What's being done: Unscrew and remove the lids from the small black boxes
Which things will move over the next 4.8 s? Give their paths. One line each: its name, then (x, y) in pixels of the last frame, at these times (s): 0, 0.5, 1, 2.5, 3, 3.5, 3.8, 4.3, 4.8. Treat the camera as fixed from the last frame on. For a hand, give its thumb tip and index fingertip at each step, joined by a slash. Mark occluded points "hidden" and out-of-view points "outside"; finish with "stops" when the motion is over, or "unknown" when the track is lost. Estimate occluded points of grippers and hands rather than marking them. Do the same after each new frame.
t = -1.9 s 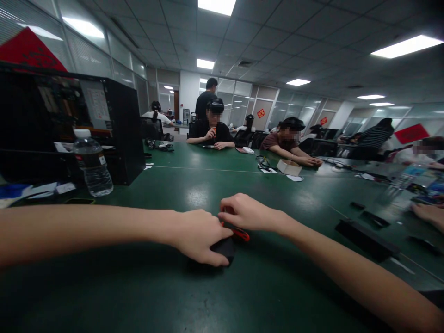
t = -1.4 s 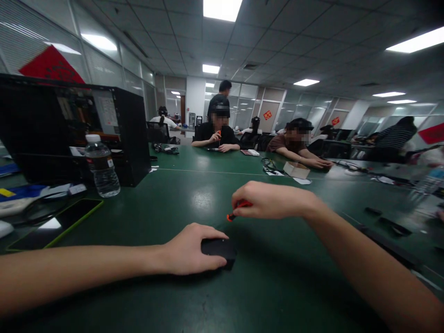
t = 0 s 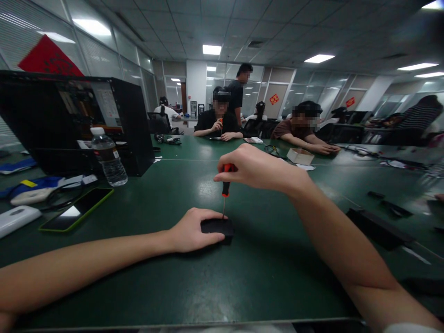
orange and black screwdriver: (225, 187) (223, 187) (229, 198) (228, 202) (229, 197) stops
left hand: (225, 238)/(228, 220) (225, 237)/(228, 220) (225, 238)/(228, 221) (233, 214)/(236, 227) (230, 212)/(237, 218) (231, 214)/(232, 218) (232, 215)/(228, 221) (229, 214)/(236, 214) (229, 215)/(234, 216)
right hand: (214, 181)/(222, 179) (210, 177)/(217, 176) (226, 192)/(221, 199) (224, 186)/(227, 184) (236, 186)/(224, 188) (232, 192)/(225, 189) (229, 191)/(223, 191) (236, 186)/(226, 191) (232, 190)/(227, 192)

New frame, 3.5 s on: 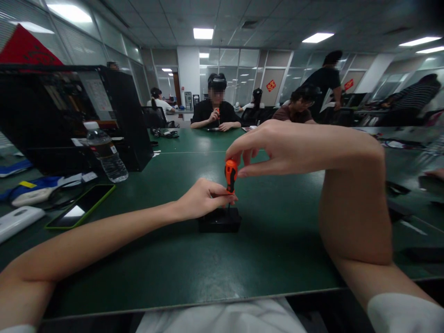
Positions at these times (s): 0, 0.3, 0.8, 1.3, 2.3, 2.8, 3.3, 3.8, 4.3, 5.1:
orange and black screwdriver: (230, 183) (231, 185) (233, 182) (233, 183) (227, 190) (226, 191) (225, 193) (224, 193) (224, 197) (227, 198)
left hand: (235, 200)/(237, 204) (237, 201)/(233, 207) (234, 200)/(241, 200) (234, 201)/(238, 202) (224, 213)/(228, 217) (225, 211)/(228, 216) (223, 214)/(225, 220) (223, 214)/(225, 219) (223, 217)/(224, 221) (222, 218)/(225, 224)
right hand: (237, 175)/(229, 174) (234, 175)/(227, 177) (241, 170)/(231, 176) (237, 174)/(231, 177) (232, 181)/(226, 184) (233, 177)/(226, 182) (226, 180)/(226, 180) (227, 186)/(223, 184) (233, 189)/(227, 200) (230, 199)/(234, 198)

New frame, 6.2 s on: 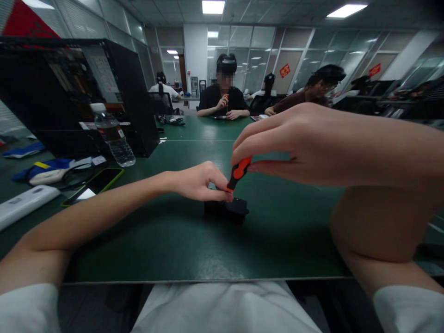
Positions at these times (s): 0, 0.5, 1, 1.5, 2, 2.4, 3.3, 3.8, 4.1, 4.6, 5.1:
orange and black screwdriver: (234, 180) (235, 181) (238, 185) (235, 181) (234, 181) (236, 180) (258, 171) (258, 171) (257, 170) (274, 182) (273, 189)
small black box with green circuit board: (226, 210) (226, 210) (226, 210) (226, 210) (231, 208) (232, 209) (226, 197) stops
flat black box lid: (229, 204) (229, 204) (229, 204) (229, 204) (232, 203) (232, 203) (226, 193) stops
left hand: (230, 200)/(232, 207) (229, 201)/(232, 210) (230, 206)/(231, 213) (231, 207)/(232, 214) (242, 220)/(244, 208) (245, 224)/(245, 207) (237, 207)/(237, 195) stops

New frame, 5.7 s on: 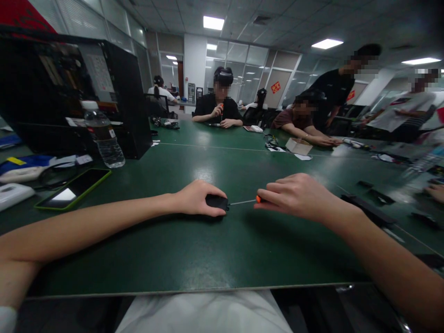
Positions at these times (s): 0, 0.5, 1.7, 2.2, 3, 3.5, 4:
orange and black screwdriver: (261, 199) (258, 200) (257, 198) (239, 202) (236, 203) (240, 202) (237, 200)
left hand: (225, 216)/(227, 202) (225, 216)/(227, 202) (223, 215)/(225, 200) (222, 213)/(224, 199) (223, 213)/(224, 199) (224, 208)/(225, 195) (217, 208)/(219, 195)
right hand: (257, 205)/(264, 200) (250, 201)/(258, 212) (249, 205)/(255, 205) (253, 202)/(246, 199) (234, 207)/(235, 215) (234, 208)/(233, 202) (235, 202)/(230, 194)

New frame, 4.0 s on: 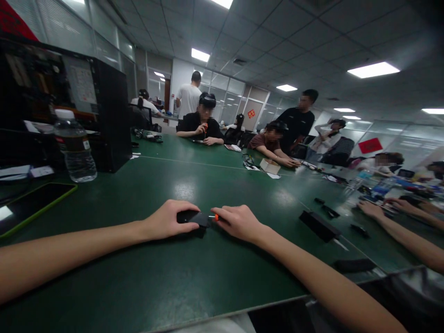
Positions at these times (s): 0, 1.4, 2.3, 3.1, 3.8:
small black box with green circuit board: (194, 224) (193, 238) (179, 240) (258, 174) (295, 200)
flat black box lid: (194, 217) (191, 214) (177, 197) (189, 210) (196, 217)
left hand: (198, 227)/(201, 214) (195, 216)/(197, 216) (180, 197)/(179, 194) (191, 211)/(189, 212) (195, 214)/(190, 213)
right hand: (216, 220)/(212, 212) (213, 227)/(208, 223) (176, 258)/(171, 221) (257, 178)/(258, 167) (257, 180)/(258, 176)

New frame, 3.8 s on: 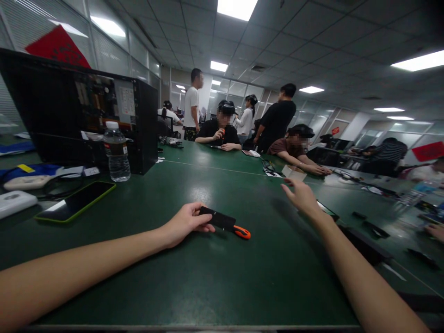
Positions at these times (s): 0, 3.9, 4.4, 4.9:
flat black box lid: (218, 219) (313, 208) (318, 208) (318, 208)
small black box with lid: (367, 246) hidden hidden (316, 247)
left hand: (217, 216)/(211, 215) (215, 230)/(219, 233) (216, 231)/(220, 235) (219, 228)/(223, 228)
right hand: (281, 187)/(281, 183) (311, 203)/(314, 199) unknown

